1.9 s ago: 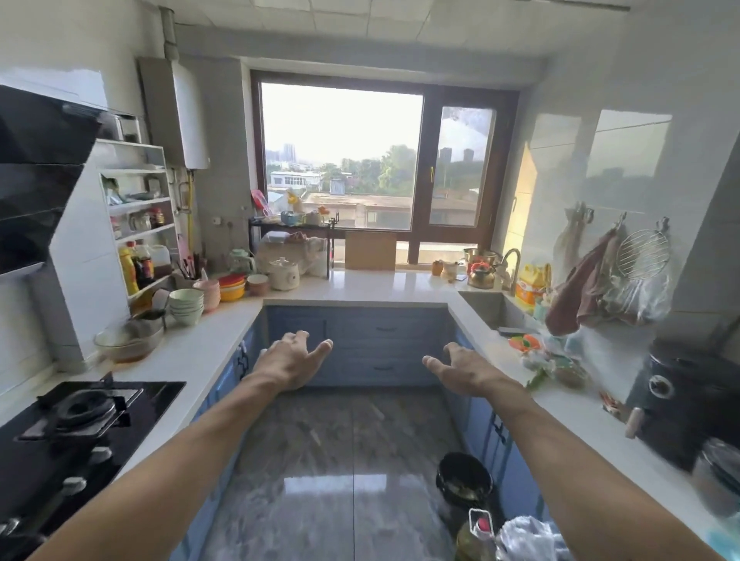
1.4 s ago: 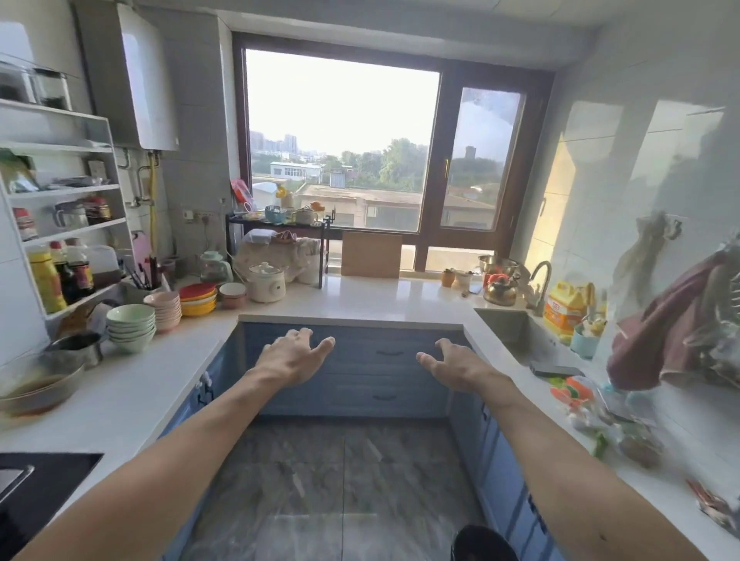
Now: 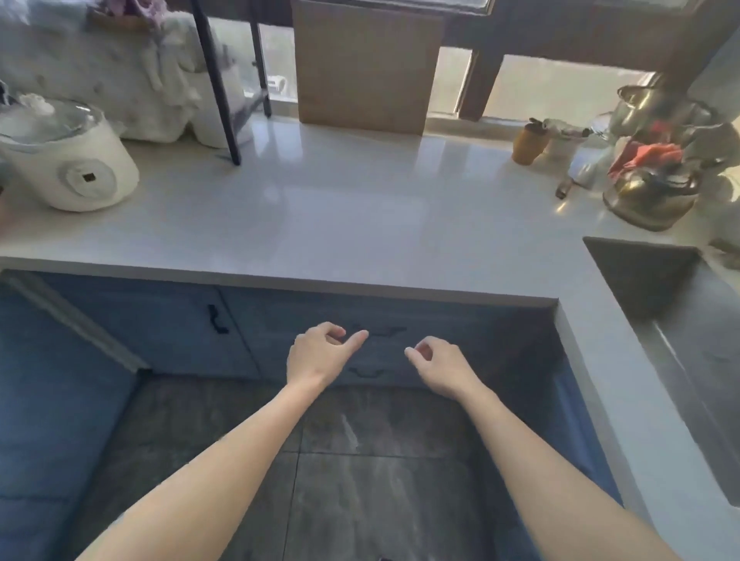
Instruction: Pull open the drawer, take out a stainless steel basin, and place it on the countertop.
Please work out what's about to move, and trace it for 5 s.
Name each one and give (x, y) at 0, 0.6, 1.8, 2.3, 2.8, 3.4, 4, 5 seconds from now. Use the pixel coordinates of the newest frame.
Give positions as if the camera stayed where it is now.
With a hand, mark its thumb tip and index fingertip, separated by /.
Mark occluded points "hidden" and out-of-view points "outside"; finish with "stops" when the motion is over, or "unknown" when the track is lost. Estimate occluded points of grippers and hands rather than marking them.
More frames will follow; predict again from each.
wide blue drawer with black handle: (382, 327) (379, 331) (377, 395) (375, 422) (373, 411) stops
left hand: (369, 329)/(349, 337) (376, 334)/(372, 338) (378, 424)/(368, 433) (377, 468)/(368, 475) (371, 479)/(353, 461) (327, 352)/(305, 331) (309, 346)/(304, 325) (301, 326)/(299, 309)
right hand: (406, 348)/(414, 356) (389, 330)/(391, 337) (388, 422)/(391, 429) (391, 460)/(395, 468) (411, 473)/(414, 465) (387, 361)/(405, 354) (398, 366)/(408, 351) (421, 345)/(419, 328)

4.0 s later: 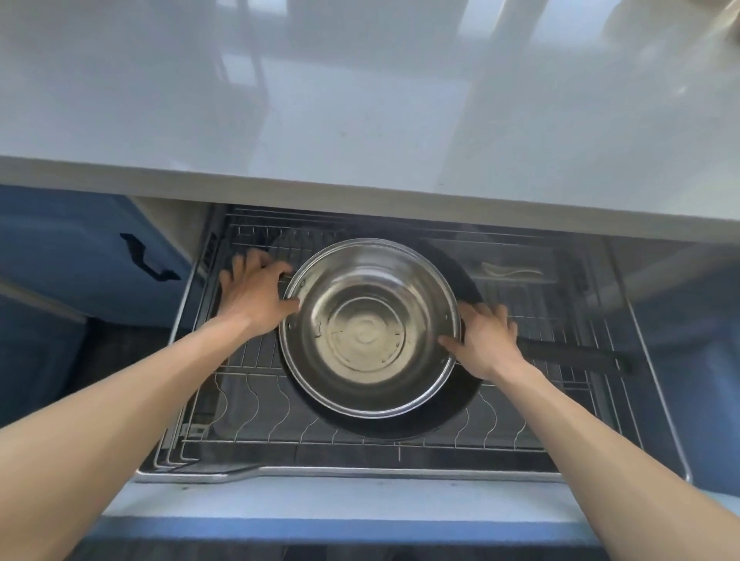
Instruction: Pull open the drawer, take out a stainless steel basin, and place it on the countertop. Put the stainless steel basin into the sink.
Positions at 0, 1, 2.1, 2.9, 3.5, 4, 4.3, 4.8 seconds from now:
wide blue drawer with black handle: (399, 518) (399, 518) (399, 518) (399, 518) (399, 518) (399, 518) (399, 518) (413, 464)
stainless steel basin with two black handles: (370, 329) (388, 352) (468, 52) (453, 78) stops
left hand: (300, 302)/(292, 269) (273, 278)/(269, 243) outside outside unknown
right hand: (443, 335)/(456, 310) (518, 319)/(509, 283) (605, 3)/outside (610, 7)/(626, 16) unknown

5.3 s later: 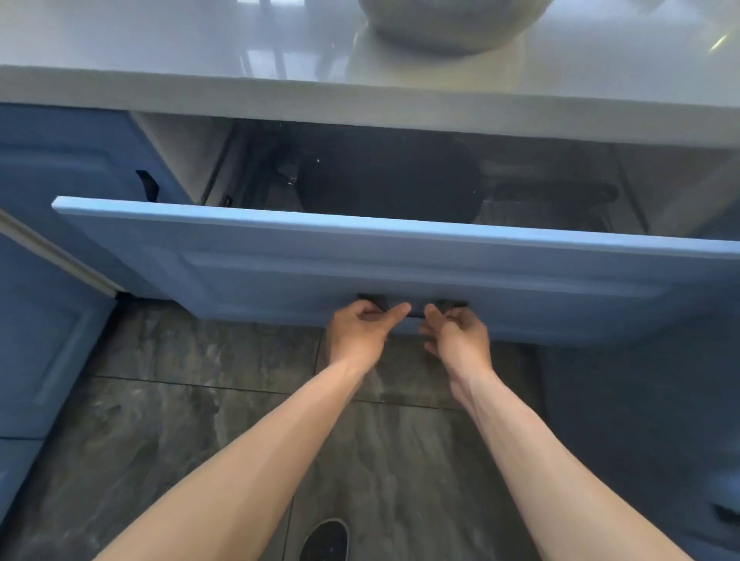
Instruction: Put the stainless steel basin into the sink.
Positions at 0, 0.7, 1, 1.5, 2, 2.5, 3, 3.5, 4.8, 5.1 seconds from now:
wide blue drawer with black handle: (407, 282) (413, 221) (414, 211) (420, 195) (420, 195) (420, 195) hidden hidden hidden hidden
stainless steel basin with two black handles: (453, 19) (453, 19) (453, 19) (453, 19) (453, 19) (453, 19) (438, 35) (487, 13) outside outside
left hand: (407, 305)/(389, 321) (414, 217)/(394, 242) (413, 212)/(393, 238) (384, 200)/(353, 199) outside outside outside outside outside outside
right hand: (428, 305)/(437, 316) (430, 225)/(437, 234) (429, 219)/(434, 228) (477, 217)/(493, 223) outside outside outside outside outside outside

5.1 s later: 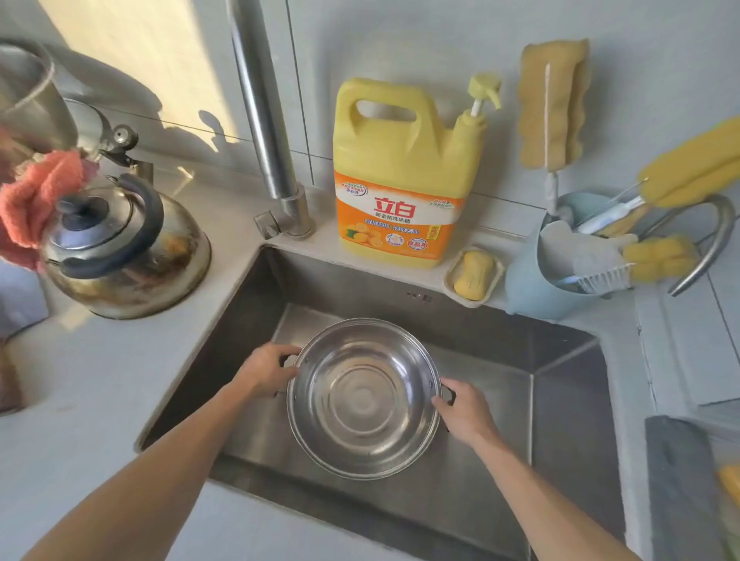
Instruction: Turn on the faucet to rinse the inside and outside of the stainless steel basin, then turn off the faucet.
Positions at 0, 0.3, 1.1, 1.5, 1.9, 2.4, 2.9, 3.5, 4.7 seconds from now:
stainless steel basin with two black handles: (364, 399) (366, 397) (367, 398) (368, 399) (367, 399) (362, 395) (349, 387) (365, 391) (357, 399)
left hand: (300, 368)/(312, 353) (300, 369)/(309, 352) (275, 233)/(272, 233) (275, 232)/(261, 212) (305, 368)/(290, 341) (294, 380)/(299, 356) (285, 345)/(279, 322) (288, 376)/(289, 356) (282, 368)/(279, 353)
right hand: (436, 399)/(430, 385) (435, 396)/(436, 379) (437, 398)/(440, 376) (435, 398)/(440, 376) (431, 401)/(440, 372) (433, 392)/(437, 363) (417, 404)/(422, 377) (440, 389)/(442, 362) (435, 395)/(443, 369)

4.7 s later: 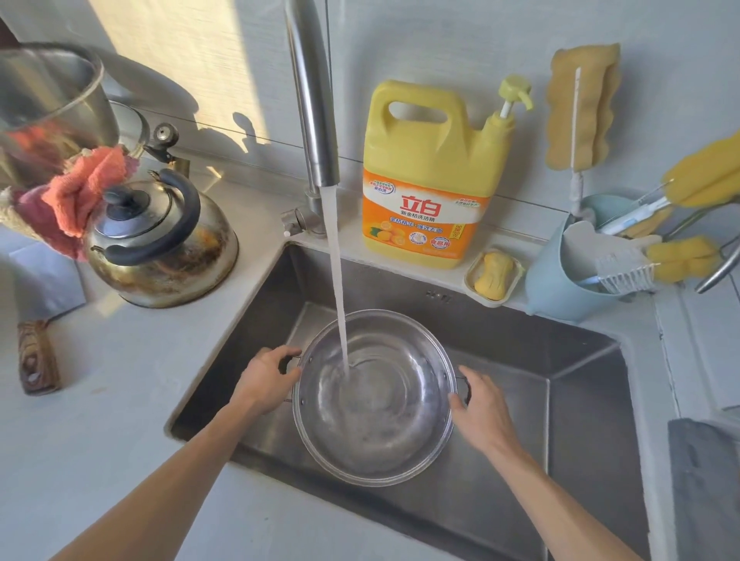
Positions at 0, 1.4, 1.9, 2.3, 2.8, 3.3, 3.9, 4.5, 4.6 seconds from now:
stainless steel basin with two black handles: (375, 397) (386, 378) (388, 381) (379, 401) (366, 398) (359, 394) (372, 397) stops
left hand: (301, 363)/(299, 349) (293, 356)/(295, 364) (294, 356)/(284, 377) (291, 364)/(281, 392) (274, 378)/(273, 380) (263, 401)/(267, 390) (278, 368)/(280, 354) (271, 374)/(270, 361) (272, 372)/(271, 359)
right hand: (452, 394)/(461, 369) (485, 368)/(479, 384) (485, 378)/(482, 391) (473, 395)/(470, 396) (455, 374)/(455, 372) (443, 365)/(438, 354) (460, 390)/(457, 373) (451, 375)/(450, 363) (452, 377)/(456, 358)

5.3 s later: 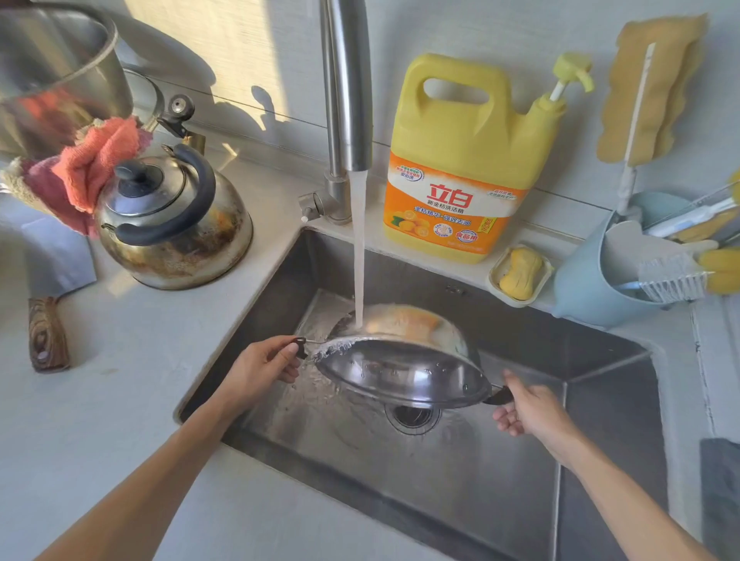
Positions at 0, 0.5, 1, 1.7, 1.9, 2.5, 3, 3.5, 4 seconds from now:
stainless steel basin with two black handles: (400, 359) (392, 369) (385, 384) (384, 390) (384, 391) (382, 391) (382, 391) (396, 395) (400, 392)
left hand: (296, 344)/(303, 342) (285, 341)/(291, 355) (292, 368)/(300, 340) (310, 369)/(307, 333) (320, 285)/(305, 264) (301, 213)/(304, 212) (321, 373)/(310, 335) (299, 390)/(317, 368) (307, 351)/(321, 332)
right hand: (503, 373)/(496, 405) (496, 367)/(512, 406) (471, 387)/(473, 360) (460, 405)/(471, 362) (459, 412)/(473, 361) (463, 411)/(467, 366) (461, 404)/(469, 365) (481, 388)/(488, 352) (496, 409)/(501, 380)

